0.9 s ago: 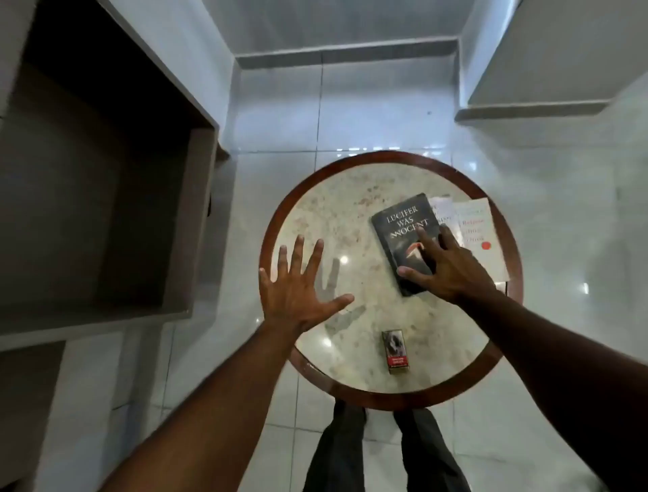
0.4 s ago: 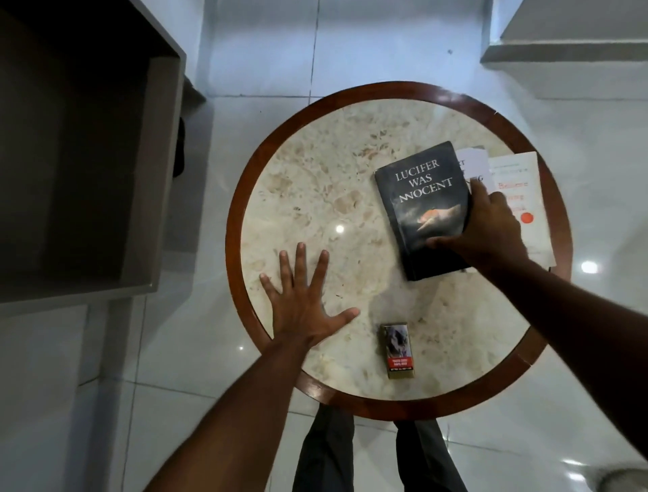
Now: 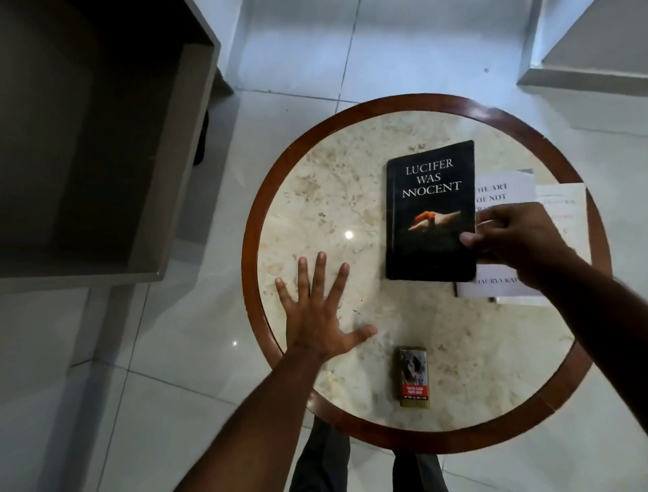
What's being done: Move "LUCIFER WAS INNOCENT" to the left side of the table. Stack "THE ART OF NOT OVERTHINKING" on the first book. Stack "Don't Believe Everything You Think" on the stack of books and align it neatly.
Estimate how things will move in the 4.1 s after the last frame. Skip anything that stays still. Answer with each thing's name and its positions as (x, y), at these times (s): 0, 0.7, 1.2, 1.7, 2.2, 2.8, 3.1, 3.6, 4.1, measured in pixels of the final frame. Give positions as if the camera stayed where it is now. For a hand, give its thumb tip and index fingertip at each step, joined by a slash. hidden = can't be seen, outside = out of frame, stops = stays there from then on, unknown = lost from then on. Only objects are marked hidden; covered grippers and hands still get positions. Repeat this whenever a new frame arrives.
black book "Lucifer Was Innocent": (431, 213) (356, 188) (355, 190) (355, 190) (355, 190) hidden hidden hidden hidden
pale lavender book "The Art of Not Overthinking": (496, 233) (496, 233) (494, 235) (448, 170) (356, 192) stops
white book "Don't Believe Everything You Think": (562, 233) (562, 233) (562, 233) (562, 233) (562, 233) (562, 233) (537, 248) (511, 245) (496, 224)
right hand: (462, 241)/(472, 235) (385, 208)/(394, 193) (482, 250)/(528, 215) (484, 179)/(486, 158) (387, 202)/(391, 191) (461, 201)/(462, 187) (536, 269)/(563, 228) (530, 261)/(546, 259) (529, 214)/(542, 206)

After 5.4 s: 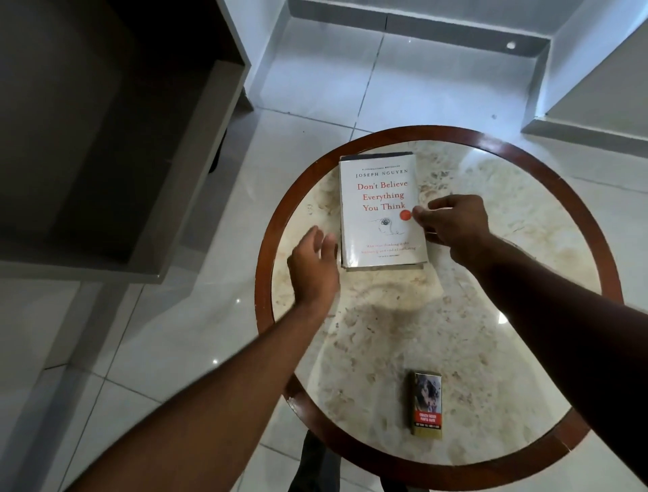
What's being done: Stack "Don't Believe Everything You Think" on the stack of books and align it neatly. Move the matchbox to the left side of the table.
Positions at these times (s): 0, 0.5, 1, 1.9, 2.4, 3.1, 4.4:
black book "Lucifer Was Innocent": hidden hidden (395, 137) (485, 163) (560, 213) (563, 210) (552, 208)
white book "Don't Believe Everything You Think": (382, 211) (384, 216) (394, 204) (489, 244) (572, 282) (573, 276) (569, 273)
small matchbox with red label: (426, 403) (426, 403) (426, 403) (426, 403) (426, 403) (426, 403) (392, 244)
left hand: (331, 237)/(327, 234) (350, 212)/(345, 211) (352, 215)/(345, 186) (432, 239)/(424, 219) (515, 272)/(499, 263) (517, 261)/(496, 253) (401, 323)/(379, 280)
right hand: (409, 210)/(425, 210) (410, 214)/(417, 216) (434, 209)/(439, 178) (515, 233)/(514, 230) (580, 262)/(582, 266) (581, 258)/(583, 264) (372, 251)/(401, 221)

